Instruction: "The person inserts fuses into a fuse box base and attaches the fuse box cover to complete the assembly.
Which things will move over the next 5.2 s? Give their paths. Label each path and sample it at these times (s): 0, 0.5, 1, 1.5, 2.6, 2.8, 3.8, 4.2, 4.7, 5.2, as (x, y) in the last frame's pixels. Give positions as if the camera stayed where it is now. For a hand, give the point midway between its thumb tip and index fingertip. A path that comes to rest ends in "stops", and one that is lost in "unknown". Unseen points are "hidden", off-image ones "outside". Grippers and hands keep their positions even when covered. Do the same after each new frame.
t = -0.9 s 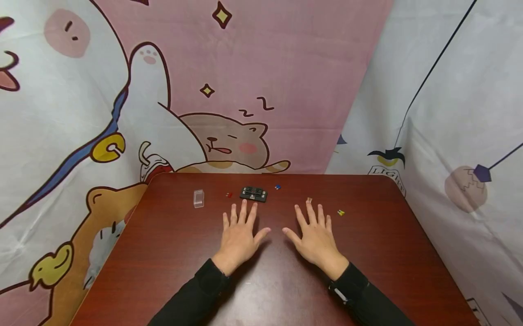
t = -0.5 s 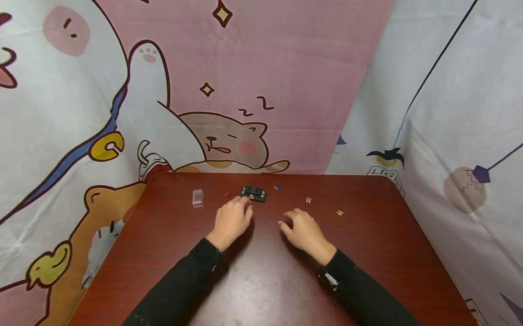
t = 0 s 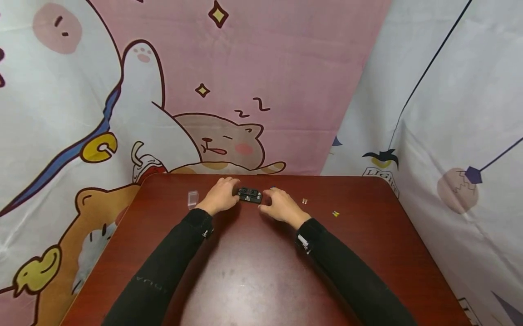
black fuse box base: (250, 195) (248, 194) (249, 194) (253, 199) (269, 225) stops
left hand: (238, 190) (238, 193) (240, 196) (244, 200) (258, 229) stops
right hand: (259, 200) (255, 197) (255, 199) (260, 203) (276, 230) (276, 230) (314, 209) (335, 206) (340, 216) (339, 217)

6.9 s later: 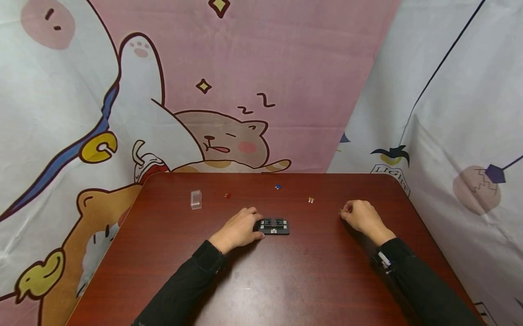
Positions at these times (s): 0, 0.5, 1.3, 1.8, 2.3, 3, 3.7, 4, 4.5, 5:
yellow blade fuse: (342, 212) (340, 213) (334, 203) (315, 199) (292, 205) (281, 217) hidden hidden hidden hidden
right hand: (344, 216) (344, 216) (336, 204) (317, 201) (291, 207) (279, 219) stops

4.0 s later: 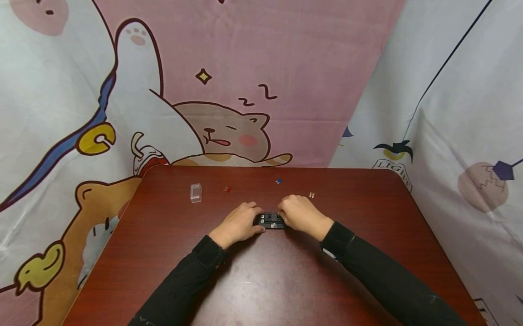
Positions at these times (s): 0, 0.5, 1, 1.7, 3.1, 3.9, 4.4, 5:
right hand: (278, 216) (278, 216) (278, 215) (278, 215) (278, 216) (280, 217) (279, 217) (287, 208)

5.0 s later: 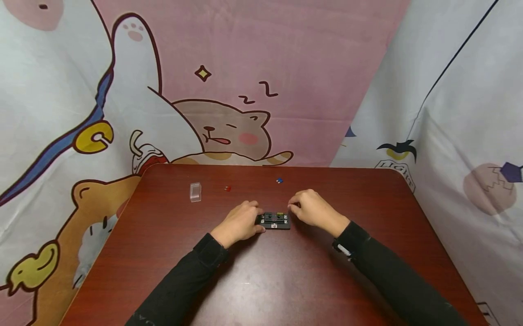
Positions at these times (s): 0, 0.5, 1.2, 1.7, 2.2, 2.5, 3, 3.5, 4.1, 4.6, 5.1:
orange blade fuse: hidden hidden (313, 195) (312, 195) (312, 196) (311, 194) (310, 194) (302, 195) (295, 198) (285, 211) (281, 215)
right hand: (287, 208) (308, 191) (313, 195) (312, 196) (312, 194) (313, 194) (311, 194) (304, 196) (294, 201) (285, 212) (280, 219)

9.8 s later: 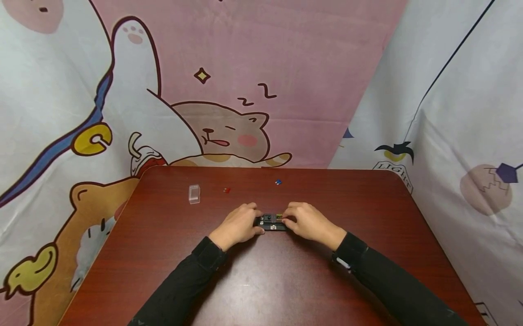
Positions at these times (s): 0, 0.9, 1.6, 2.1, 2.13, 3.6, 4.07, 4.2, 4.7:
blue blade fuse: (278, 182) (278, 182) (278, 182) hidden hidden (281, 182) (281, 184) (280, 185) (274, 193)
right hand: (281, 223) (285, 191) (282, 180) (278, 182) (277, 182) (281, 182) (281, 184) (280, 185) (275, 194)

